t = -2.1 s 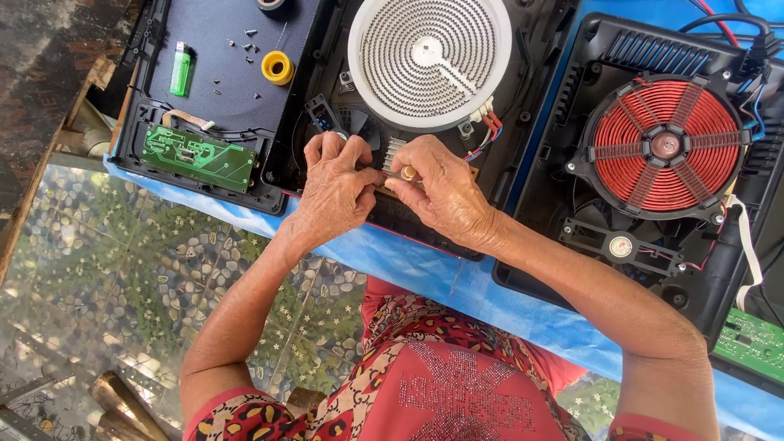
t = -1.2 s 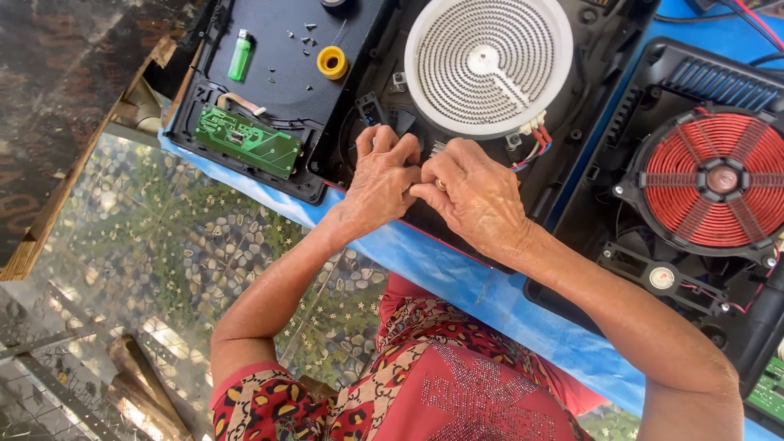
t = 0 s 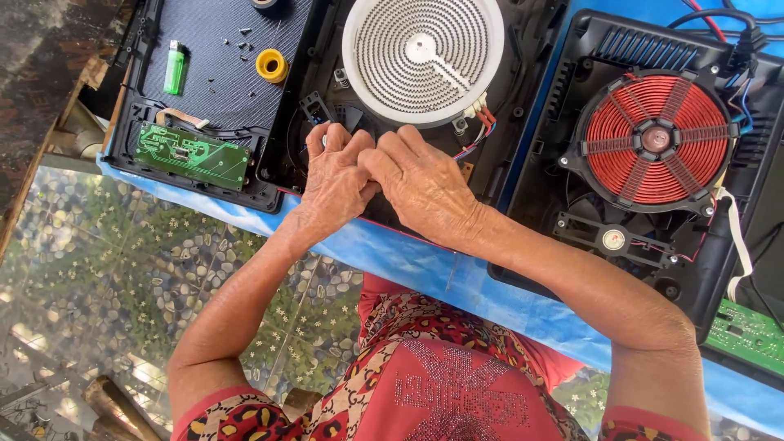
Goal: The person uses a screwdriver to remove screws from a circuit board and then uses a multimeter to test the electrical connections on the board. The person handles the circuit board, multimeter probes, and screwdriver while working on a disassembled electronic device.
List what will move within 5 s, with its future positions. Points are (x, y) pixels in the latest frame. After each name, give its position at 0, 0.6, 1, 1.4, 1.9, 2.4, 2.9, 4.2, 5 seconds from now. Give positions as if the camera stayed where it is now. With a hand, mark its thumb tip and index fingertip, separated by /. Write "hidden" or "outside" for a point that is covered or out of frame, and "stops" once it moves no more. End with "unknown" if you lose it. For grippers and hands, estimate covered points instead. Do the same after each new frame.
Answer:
clear-handled tester screwdriver: hidden hidden hidden hidden (443, 183) (659, 189) (684, 206) (523, 192) (485, 184)
circuit board with brown top and green underside: (435, 172) (435, 172) (435, 172) (435, 172) (435, 172) (435, 172) (435, 172) (454, 176) (448, 153)
small black screw: hidden hidden hidden hidden hidden (169, 71) hidden (214, 98) (214, 98)
left hand: (376, 185)/(361, 182) (375, 183)/(360, 179) (376, 177)/(363, 176) (377, 173)/(366, 176) (374, 177)/(362, 182) (212, 83)/(214, 85) (198, 80)/(197, 86) (414, 172)/(413, 187) (394, 189)/(380, 123)
right hand: (374, 172)/(370, 164) (367, 184)/(365, 173) (377, 185)/(373, 177) (365, 190)/(372, 188) (444, 174)/(435, 180) (700, 178)/(685, 164) (749, 199)/(727, 193) (524, 189)/(534, 177) (490, 199)/(498, 189)

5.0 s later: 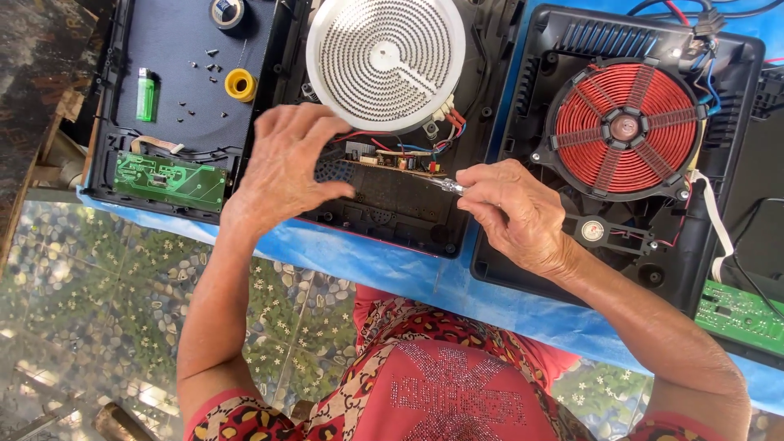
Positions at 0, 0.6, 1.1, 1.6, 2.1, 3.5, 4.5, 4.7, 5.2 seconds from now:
clear-handled tester screwdriver: (451, 185) (457, 193) (449, 182) (454, 183) (505, 187) (601, 199) (593, 210) (596, 211) (570, 210)
circuit board with brown top and green underside: (394, 162) (387, 171) (383, 165) (405, 165) (421, 184) (444, 193) (443, 197) (439, 196) (435, 196)
left hand: (366, 196)/(346, 132) (312, 154)/(304, 138) (309, 135)/(301, 128) (381, 167)/(373, 157) (396, 177)/(382, 195) (418, 197)/(413, 208) (413, 207)/(382, 223) (410, 205)/(392, 229) (406, 202)/(396, 234)
right hand: (458, 200)/(464, 189) (463, 207)/(467, 199) (459, 194)/(462, 186) (466, 193)/(471, 181) (514, 187)/(526, 176) (634, 198)/(649, 190) (628, 210)/(642, 203) (635, 211)/(651, 207) (603, 212)/(623, 206)

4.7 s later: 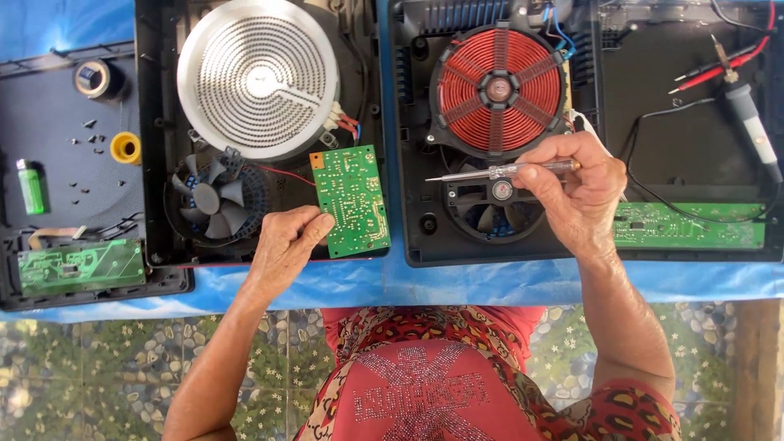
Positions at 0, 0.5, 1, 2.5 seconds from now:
clear-handled tester screwdriver: (505, 172) (485, 176) (555, 171) (613, 99)
grey and white soldering iron: (746, 110) (746, 110) (746, 110) (738, 89)
left hand: (328, 217)/(319, 245) (324, 216)/(325, 249) (262, 233)/(282, 223) (398, 291)/(407, 281)
right hand: (519, 164)/(532, 156) (497, 173)/(512, 162) (581, 177)/(595, 181) (732, 106)/(760, 89)

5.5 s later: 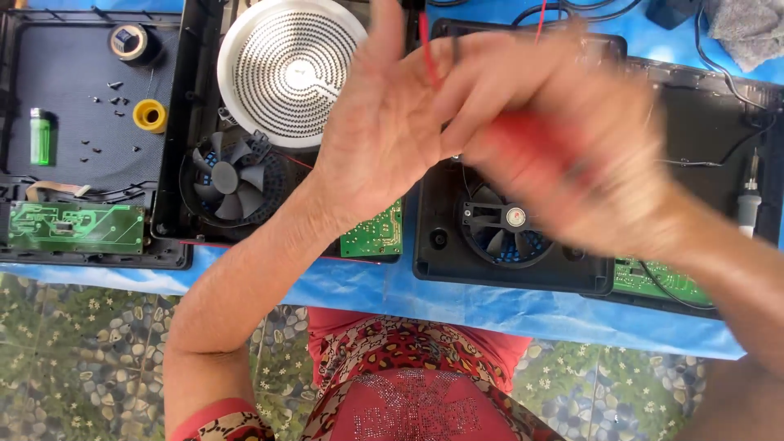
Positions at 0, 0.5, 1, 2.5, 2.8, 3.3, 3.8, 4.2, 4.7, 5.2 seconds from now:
circuit board with brown top and green underside: (372, 227) (372, 227) (372, 227) (372, 227) (372, 227) (372, 227) (368, 205) stops
red multimeter probe: (521, 145) (379, 182) (388, 267) (405, 203) (387, 120) (432, 114) (478, 114) (435, 122) (406, 147) (378, 135)
black multimeter probe: hidden (359, 193) (365, 295) (383, 242) (395, 154) (465, 100) (531, 101) (496, 93) (442, 116) (438, 138)
left hand: (376, 8)/(442, 76) (319, 68)/(367, 80) (343, 180)/(378, 204) (382, 125)/(409, 131) (366, 53)/(394, 37) (446, 50)/(460, 10) (353, 214)/(334, 186) (345, 209)/(329, 189) (400, 168)/(400, 164) (380, 153)/(384, 148)

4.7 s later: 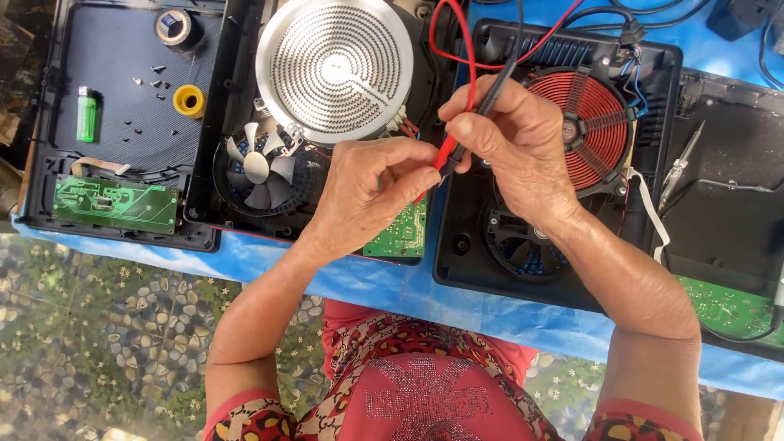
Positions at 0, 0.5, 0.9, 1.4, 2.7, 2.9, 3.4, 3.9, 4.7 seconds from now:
red multimeter probe: (446, 151) (421, 136) (413, 119) (430, 133) (419, 152) (422, 159) (408, 134) (302, 125) (284, 130)
black multimeter probe: (478, 116) (477, 137) (458, 171) (464, 160) (457, 170) (460, 169) (455, 156) (460, 113) (441, 109)
left hand: (440, 173)/(440, 169) (423, 158)/(427, 152) (417, 142)/(425, 130) (425, 126)/(429, 97) (397, 125)/(409, 124) (412, 132)/(413, 127) (408, 140)/(425, 133) (305, 124)/(313, 122) (283, 130)/(290, 111)
right hand: (456, 121)/(449, 109) (457, 146)/(441, 131) (437, 185)/(427, 176) (436, 177)/(433, 169) (432, 187)/(431, 182) (436, 188)/(434, 183) (436, 171)/(427, 163) (490, 86)/(458, 110) (434, 110)/(425, 104)

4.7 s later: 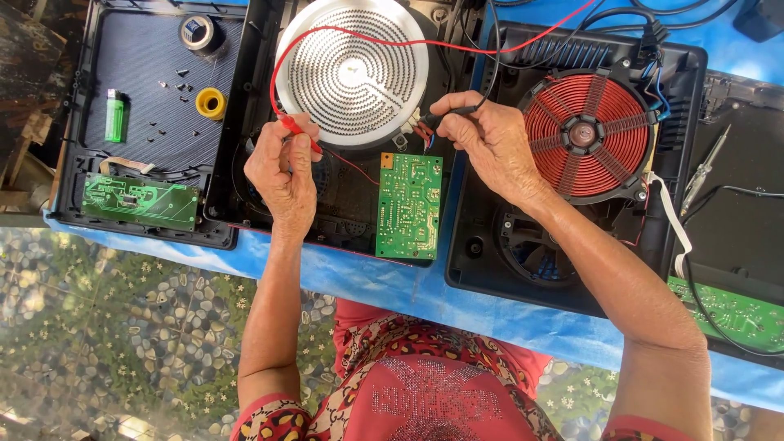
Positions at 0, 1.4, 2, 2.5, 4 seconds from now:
left hand: (298, 132)/(305, 114) (310, 133)/(307, 119) (310, 133)/(307, 121) (312, 132)/(309, 121) (317, 130)/(311, 118)

